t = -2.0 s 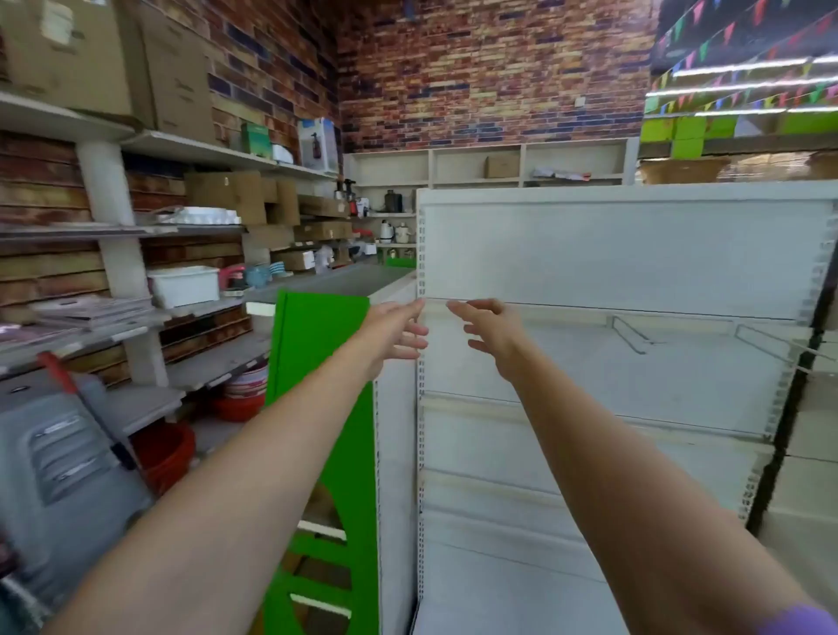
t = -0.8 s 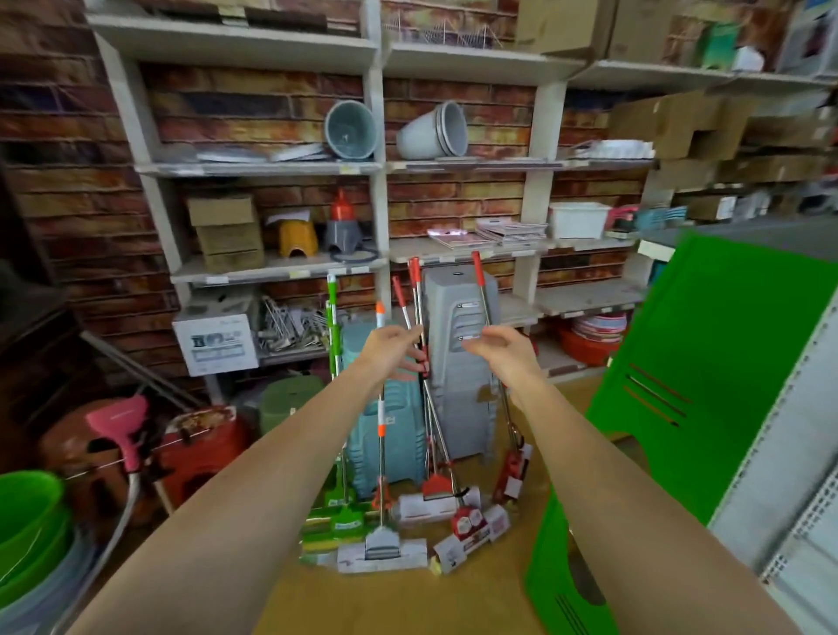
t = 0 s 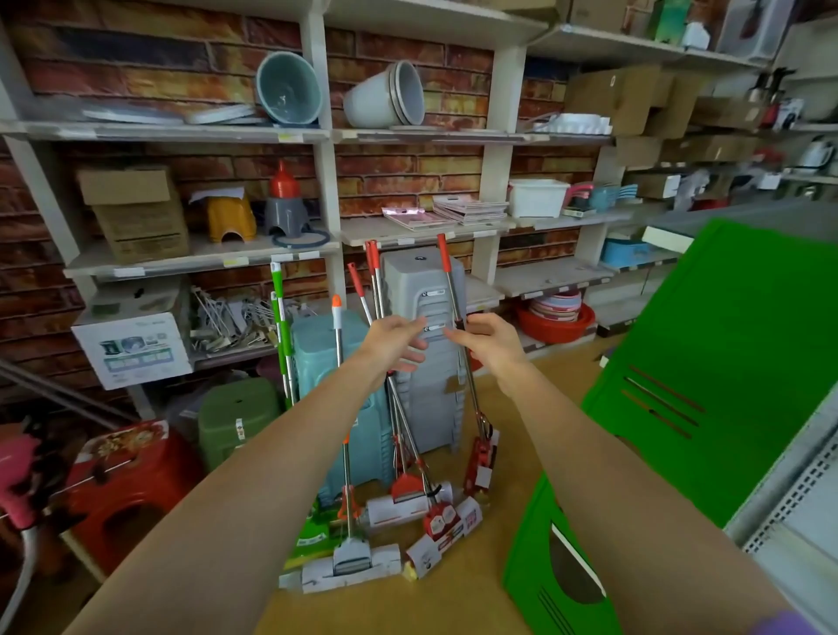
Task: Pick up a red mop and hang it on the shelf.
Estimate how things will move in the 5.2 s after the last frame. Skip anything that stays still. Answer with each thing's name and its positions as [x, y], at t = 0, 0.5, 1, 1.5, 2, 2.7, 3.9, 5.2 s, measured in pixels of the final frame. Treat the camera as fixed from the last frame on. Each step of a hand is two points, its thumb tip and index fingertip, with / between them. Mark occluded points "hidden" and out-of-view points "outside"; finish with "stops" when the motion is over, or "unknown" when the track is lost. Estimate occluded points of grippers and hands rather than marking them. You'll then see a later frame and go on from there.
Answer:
red mop with black grip: [466, 354] [466, 354] [466, 354] [466, 354] [466, 354] [466, 354] [477, 351] [457, 289]
left hand: [426, 317]/[423, 332] [462, 296]/[456, 306] [477, 289]/[469, 295] [457, 281]/[453, 280] [447, 269]/[443, 269] [452, 262]/[444, 260] [486, 263]/[478, 262] [461, 183]/[450, 187]
right hand: [440, 330]/[464, 320] [476, 311]/[491, 302] [482, 301]/[495, 295] [471, 297]/[483, 284] [447, 283]/[468, 271] [447, 279]/[460, 273] [467, 285]/[471, 285] [442, 216]/[442, 218]

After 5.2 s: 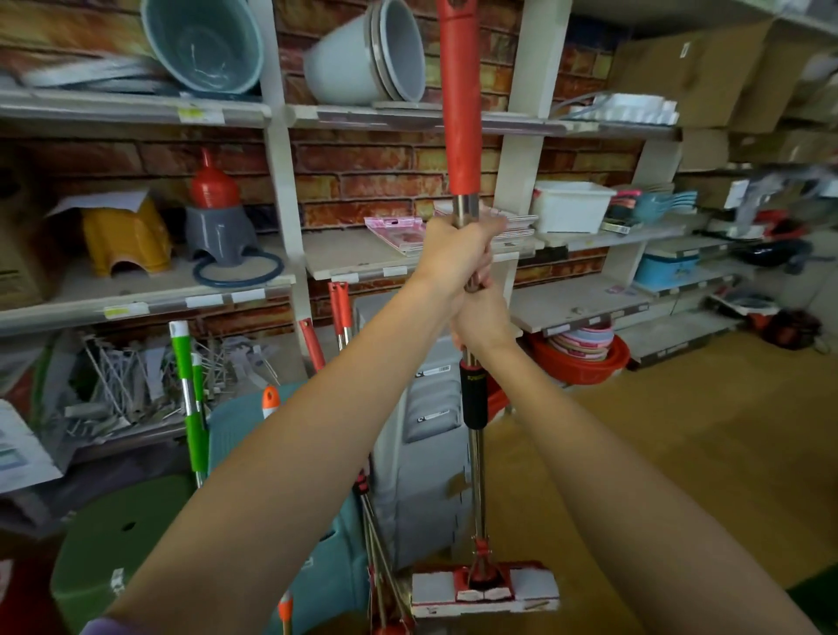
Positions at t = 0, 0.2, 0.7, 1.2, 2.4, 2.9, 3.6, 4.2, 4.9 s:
red mop with black grip: [474, 395] [445, 399] [335, 486] outside hidden hidden hidden hidden hidden
left hand: [504, 229]/[481, 240] [460, 217]/[439, 228] [374, 269]/[350, 295] outside unknown
right hand: [457, 294]/[458, 302] [415, 307]/[424, 310] [285, 382]/[319, 382] outside unknown

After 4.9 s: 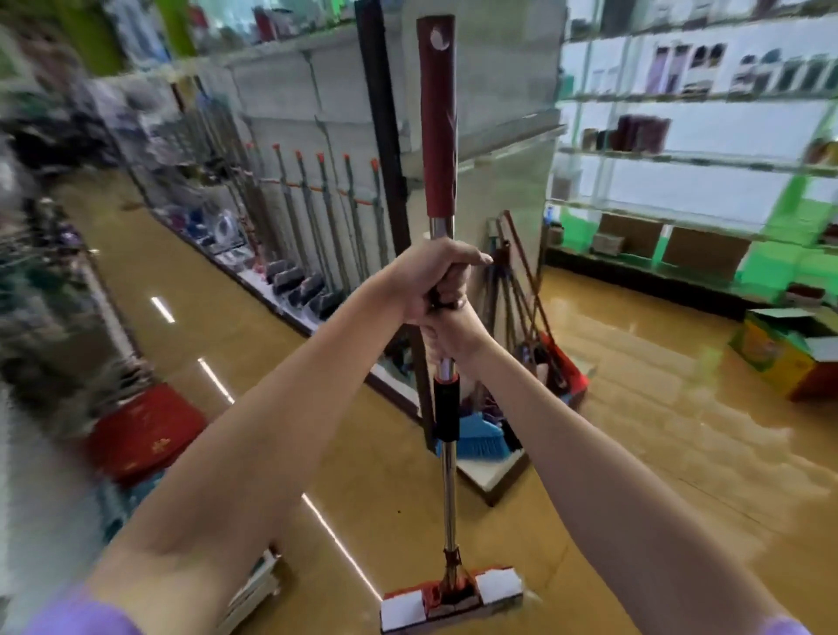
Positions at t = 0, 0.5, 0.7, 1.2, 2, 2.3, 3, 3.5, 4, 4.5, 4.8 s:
red mop with black grip: [446, 410] [387, 339] [349, 319] [275, 272] [246, 233] [227, 219] [160, 217] [113, 213] [68, 211] [48, 199] [37, 195]
left hand: [484, 266]/[448, 269] [397, 232]/[371, 234] [356, 223]/[332, 225] [274, 190]/[252, 193] [232, 179]/[219, 177] [205, 168]/[192, 168] [127, 169]/[116, 169] [65, 167]/[59, 167] [3, 171]/[4, 167] outside outside
right hand: [410, 325]/[438, 319] [349, 280]/[373, 277] [315, 271]/[335, 263] [245, 238]/[258, 227] [216, 214]/[226, 205] [191, 200]/[201, 193] [120, 202]/[127, 192] [63, 202]/[74, 189] [11, 204]/[23, 191] outside outside

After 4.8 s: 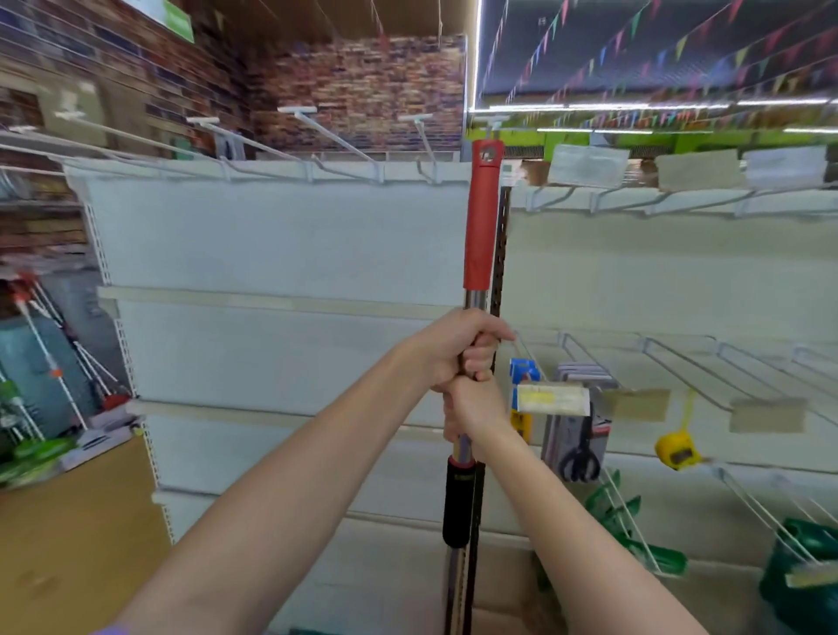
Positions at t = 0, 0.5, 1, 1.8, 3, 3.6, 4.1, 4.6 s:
red mop with black grip: [458, 504] [457, 475] [462, 457] [462, 425] [462, 382] stops
left hand: [509, 343]/[475, 337] [511, 327]/[476, 320] [509, 325]/[476, 318] [499, 313]/[480, 317] [486, 288]/[481, 300] [483, 289]/[480, 298] [482, 248]/[466, 248] [481, 250]/[471, 248]
right hand: [446, 397]/[459, 395] [450, 380]/[466, 375] [452, 373]/[464, 368] [459, 359]/[458, 358] [465, 328]/[465, 318] [464, 326]/[461, 328] [462, 304]/[474, 306] [466, 305]/[472, 306]

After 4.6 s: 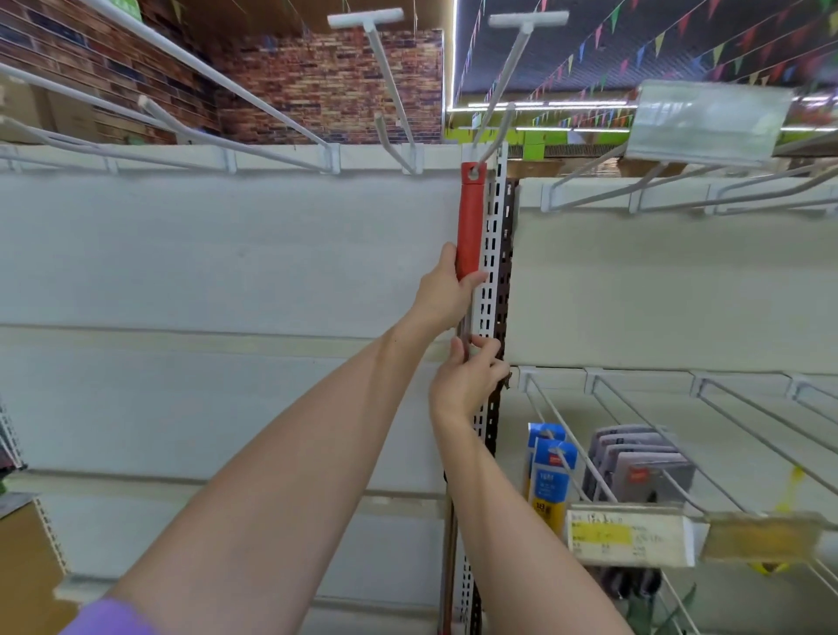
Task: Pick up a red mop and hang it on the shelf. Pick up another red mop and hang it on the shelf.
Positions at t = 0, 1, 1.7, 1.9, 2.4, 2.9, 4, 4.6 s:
left hand: [481, 267]/[465, 264] [347, 320]/[344, 321] outside outside outside unknown
right hand: [460, 343]/[469, 343] [357, 319]/[378, 320] outside/[48, 364] outside outside outside outside outside

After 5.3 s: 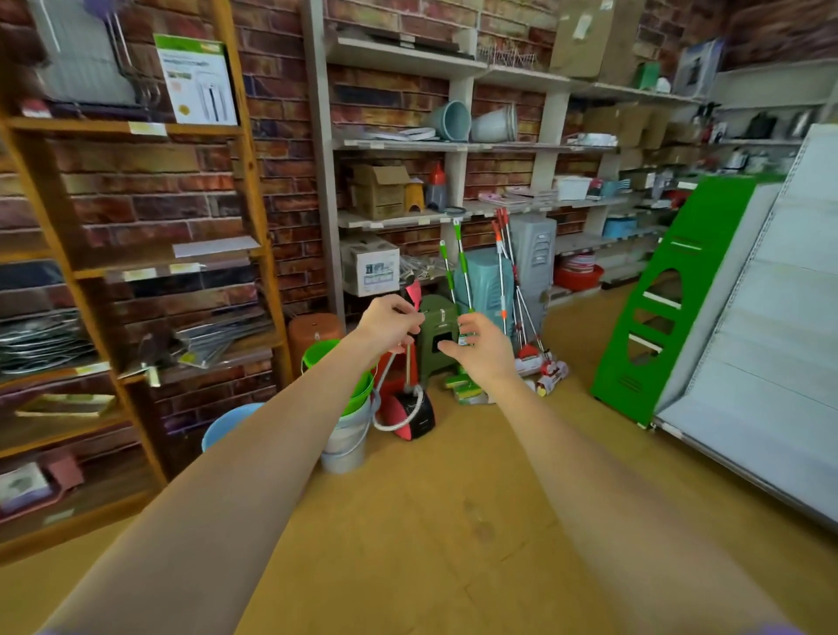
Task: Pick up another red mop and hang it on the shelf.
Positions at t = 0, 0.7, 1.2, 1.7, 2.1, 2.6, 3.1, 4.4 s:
left hand: [421, 315]/[418, 318] [466, 253]/[463, 254] [469, 240]/[466, 244] [473, 218]/[471, 219] [498, 224]/[497, 224] [536, 217]/[535, 217] [550, 222]/[548, 223] [524, 230]/[523, 229]
right hand: [436, 342]/[456, 322] [479, 269]/[494, 264] [478, 254]/[490, 250] [483, 232]/[499, 230] [507, 235]/[521, 232] [547, 225]/[558, 224] [557, 229]/[568, 227] [536, 236]/[539, 235]

